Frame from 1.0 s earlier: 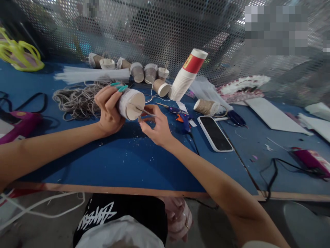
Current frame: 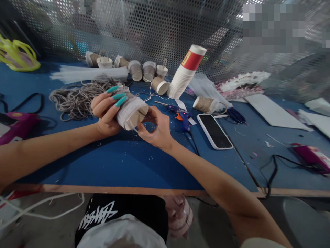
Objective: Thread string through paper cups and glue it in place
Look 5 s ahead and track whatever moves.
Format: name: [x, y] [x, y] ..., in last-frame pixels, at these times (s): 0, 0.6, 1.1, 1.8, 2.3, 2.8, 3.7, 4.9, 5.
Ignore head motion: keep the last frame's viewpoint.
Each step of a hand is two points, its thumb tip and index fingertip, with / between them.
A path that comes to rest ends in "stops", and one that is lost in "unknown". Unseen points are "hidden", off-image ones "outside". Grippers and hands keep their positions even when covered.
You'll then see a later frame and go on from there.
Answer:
paper cup wrapped in twine and white mesh, with string handle: [133, 113] [138, 103] [142, 105] [143, 115] stops
left hand: [127, 107]/[116, 101] [140, 118]/[131, 96] [140, 117]/[134, 102] [121, 98]/[129, 95] [137, 84]/[157, 88] [142, 86]/[153, 96] [142, 88]/[157, 97] [141, 89]/[157, 92] [141, 89]/[158, 93]
right hand: [136, 123]/[140, 115] [135, 118]/[139, 97] [145, 109]/[145, 96] [161, 106]/[154, 90] [165, 102]/[150, 89] [155, 101]/[157, 95] [135, 129]/[148, 87] [153, 106]/[146, 104] [154, 106]/[146, 104]

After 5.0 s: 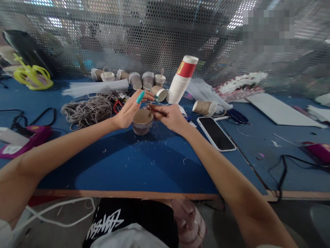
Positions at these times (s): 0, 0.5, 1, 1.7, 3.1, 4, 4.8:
left hand: [139, 100]/[155, 101] [143, 100]/[158, 102] [143, 97]/[157, 106] [141, 91]/[146, 97] [144, 93]/[144, 109] [147, 101]/[149, 108] [145, 107]/[143, 113]
right hand: [153, 114]/[146, 112] [154, 114]/[146, 112] [153, 114]/[149, 117] [155, 113]/[146, 107] [154, 114]/[147, 111] [154, 114]/[146, 104] [154, 115]/[144, 109]

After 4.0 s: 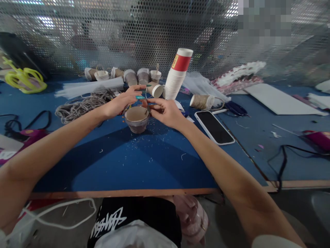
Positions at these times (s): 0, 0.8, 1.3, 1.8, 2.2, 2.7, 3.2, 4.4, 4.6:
paper cup wrapped in twine and white mesh, with string handle: [137, 120] [137, 120] [137, 120] [137, 120] [138, 120] [140, 116] stops
left hand: [141, 97]/[144, 105] [139, 103]/[137, 110] [131, 117]/[136, 113] [132, 123]/[139, 111] [130, 128]/[145, 99] [140, 130]/[145, 105] [141, 127]/[145, 101] stops

